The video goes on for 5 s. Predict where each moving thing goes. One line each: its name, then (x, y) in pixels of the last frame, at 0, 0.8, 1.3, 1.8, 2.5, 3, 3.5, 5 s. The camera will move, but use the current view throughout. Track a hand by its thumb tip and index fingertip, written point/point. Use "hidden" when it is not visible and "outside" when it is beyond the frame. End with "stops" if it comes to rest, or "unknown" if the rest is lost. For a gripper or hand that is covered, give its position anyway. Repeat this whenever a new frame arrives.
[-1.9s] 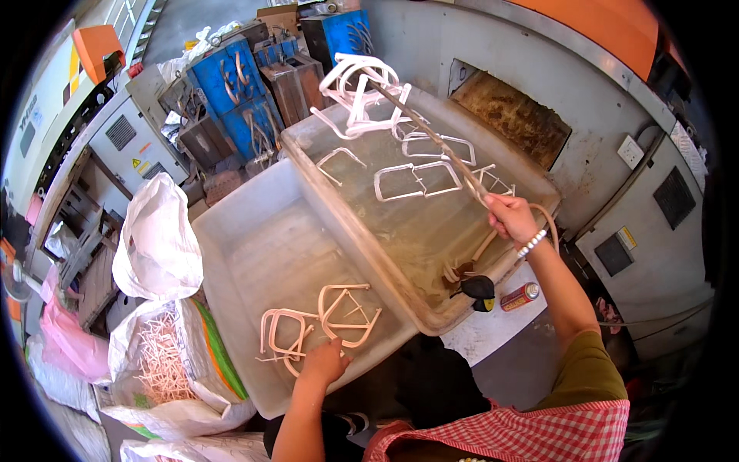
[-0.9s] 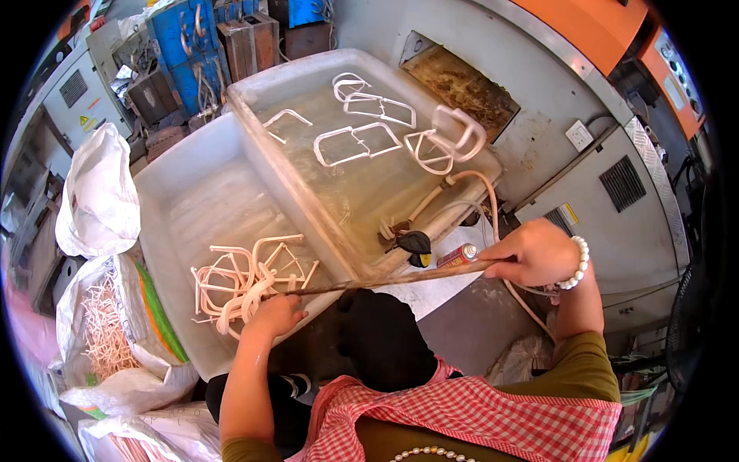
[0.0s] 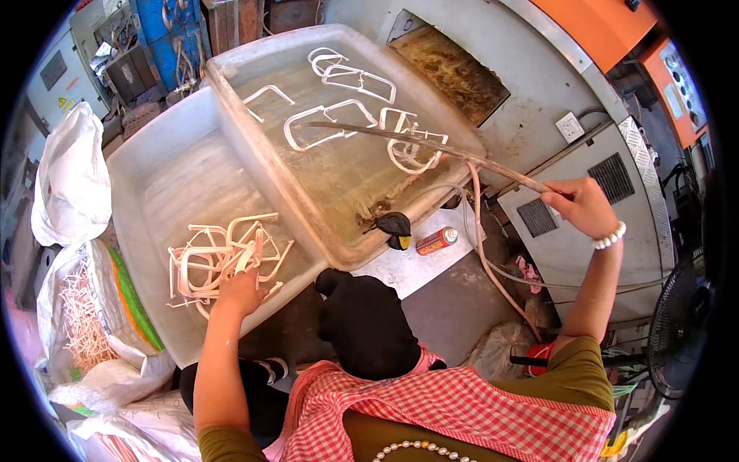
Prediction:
long thin brown stick: (445, 149) (422, 125) (349, 110) (312, 135) (223, 204) (170, 250) stops
stack of pink U-shaped plastic handles: hidden hidden hidden hidden hidden (246, 281) (206, 255) (242, 167)
left hand: (264, 294)/(254, 276) (269, 295)/(257, 277) (273, 294)/(261, 278) (274, 291)/(261, 275) (208, 272)/(199, 264) (177, 276)/(164, 270) (154, 289)/(146, 289) (173, 271)/(143, 253)
right hand: (549, 197)/(549, 192) (452, 145)/(464, 146) (386, 134)/(392, 136) (370, 160)/(373, 161) (318, 209)/(317, 196) (265, 276)/(258, 267) (214, 237)/(208, 235) (231, 99)/(203, 110)

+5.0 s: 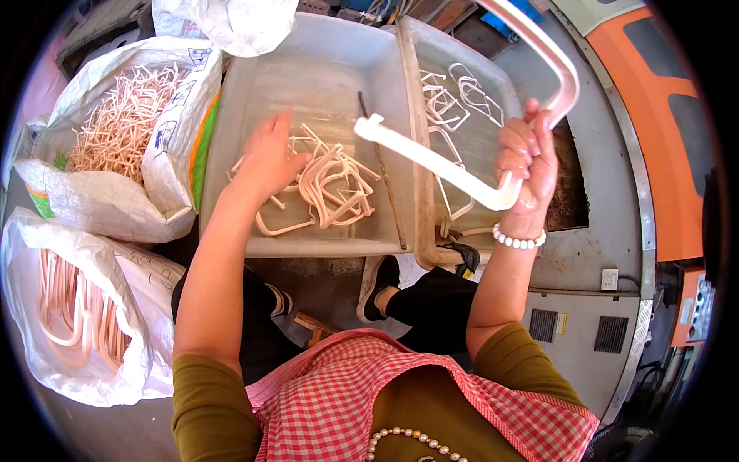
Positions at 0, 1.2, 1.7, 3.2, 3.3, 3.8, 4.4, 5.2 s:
stack of pink U-shaped plastic handles: (514, 156) (260, 159) (286, 178) (303, 175) (312, 151) (265, 147) (255, 153) (323, 186)
pink U-shaped plastic handle: hidden (338, 217) (331, 247) hidden hidden hidden hidden hidden
thin pink plastic sprue: hidden hidden (373, 125) (355, 135) (366, 135) (514, 42) hidden hidden
left hand: (304, 152)/(284, 110) (257, 101)/(269, 109) (310, 123)/(321, 134) (340, 156)/(341, 160) (331, 160)/(333, 154) (284, 104)/(283, 110) (257, 100)/(259, 108) (316, 128)/(342, 148)
right hand: (547, 119)/(534, 105) (349, 231)/(342, 219) (385, 248)/(362, 248) (354, 139)/(350, 121) (368, 147)/(370, 139) (380, 63)/(337, 72) (345, 179)/(344, 164) (354, 253)/(342, 244)

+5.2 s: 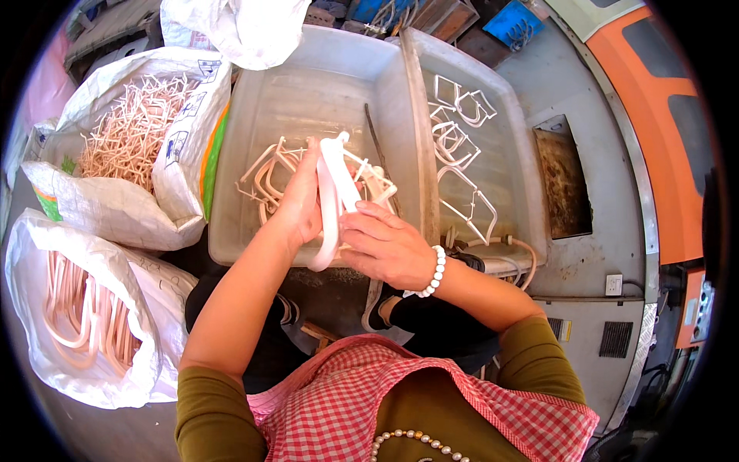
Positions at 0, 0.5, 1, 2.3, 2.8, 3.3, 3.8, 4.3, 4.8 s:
stack of pink U-shaped plastic handles: (330, 199) (304, 187) (303, 177) (336, 186) (322, 193) (281, 202) (258, 181) (255, 168) (263, 170)
left hand: (322, 143)/(347, 162) (295, 130)/(309, 140) (296, 132)/(306, 143) (345, 153)/(334, 143) (354, 178)/(349, 158) (340, 179)/(332, 169) (286, 145)/(272, 145) (267, 125)/(264, 126) (281, 130)/(277, 130)
right hand: (361, 264)/(349, 255) (384, 203)/(373, 178) (364, 195)/(363, 168) (380, 151)/(372, 149) (361, 128)/(328, 146) (303, 194)/(300, 185) (287, 43)/(295, 47) (331, 184)/(335, 194) (330, 180)/(331, 182)

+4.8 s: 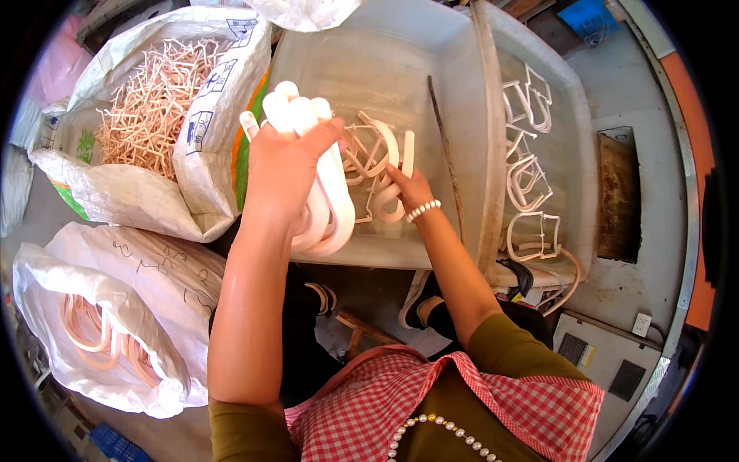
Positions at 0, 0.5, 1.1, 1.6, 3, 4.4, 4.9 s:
stack of pink U-shaped plastic handles: (312, 173) (321, 189) (310, 187) (328, 192) (359, 200) (369, 219) (419, 243)
pink U-shaped plastic handle pair: (390, 173) (419, 172) (391, 200) (439, 200) hidden hidden hidden
left hand: (339, 121)/(332, 118) (354, 146)/(358, 132) (353, 157)/(346, 124) (348, 135)/(345, 125) (429, 198)/(420, 172) (398, 166)/(402, 163) (415, 195)/(446, 211)
right hand: (388, 166)/(388, 167) (431, 230)/(428, 201) (526, 144)/(528, 147) (525, 164)/(494, 143) (438, 209)/(437, 185) (457, 210)/(453, 205) (466, 273)/(455, 268)

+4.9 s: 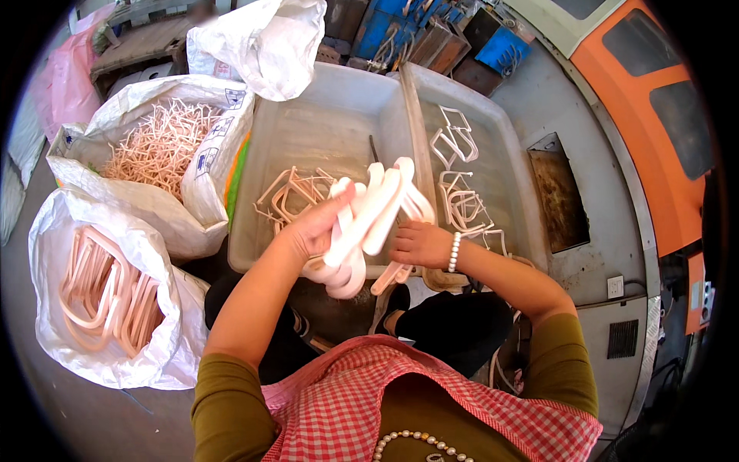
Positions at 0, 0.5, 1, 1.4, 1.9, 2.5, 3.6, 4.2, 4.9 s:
stack of pink U-shaped plastic handles: (360, 229) (360, 237) (277, 256) hidden (110, 420) (134, 380) (140, 337) (140, 341) (114, 343)
white woven sack of pink handles: (115, 291) (115, 291) (115, 291) (115, 291) (113, 307) (119, 306) (114, 302) (121, 306) (101, 295)
left hand: (347, 182)/(373, 199) (359, 189)/(397, 194) (352, 269)/(363, 207) unknown
right hand: (406, 256)/(395, 252) (368, 255)/(353, 243) (367, 197)/(364, 160) (184, 298)/(196, 264) (183, 332)/(187, 313) (202, 325)/(203, 305) (185, 344)/(191, 319) (208, 386)/(210, 384) (165, 390)/(163, 381)

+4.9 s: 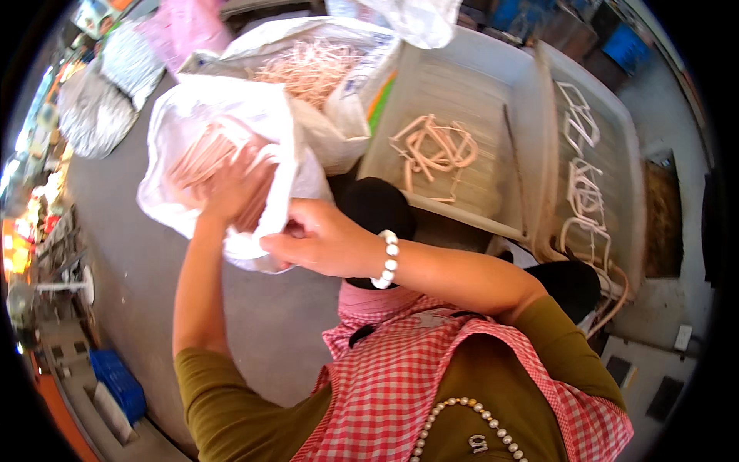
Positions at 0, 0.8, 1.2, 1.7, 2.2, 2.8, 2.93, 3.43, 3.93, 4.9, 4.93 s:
pink U-shaped plastic handle pair: hidden (461, 113) (450, 120) (446, 78) (447, 81) (427, 76) (441, 89) (478, 113) (474, 96) (462, 58) (456, 58)
thin pink plastic sprue: hidden hidden hidden hidden hidden hidden hidden hidden hidden (512, 106) (532, 104)
white woven sack of pink handles: (229, 171) (237, 185) stops
left hand: (272, 176)/(264, 151) (438, 104)/(432, 95) (417, 88)/(408, 88) (430, 108)/(415, 109) (433, 87)/(426, 91) (404, 66)/(396, 67) (416, 73)/(407, 72) (455, 102)/(455, 110) (459, 106)/(444, 110) (491, 139)/(490, 142) (486, 136)/(485, 139)
right hand: (272, 241)/(270, 239) (452, 190)/(458, 182) (426, 187)/(433, 179) (455, 175)/(455, 173) (513, 148)/(506, 141) (528, 148)/(520, 140) (537, 157)/(538, 150) (536, 115)/(517, 110) (538, 128)/(517, 121) (526, 104)/(510, 101) (526, 103)/(514, 99)

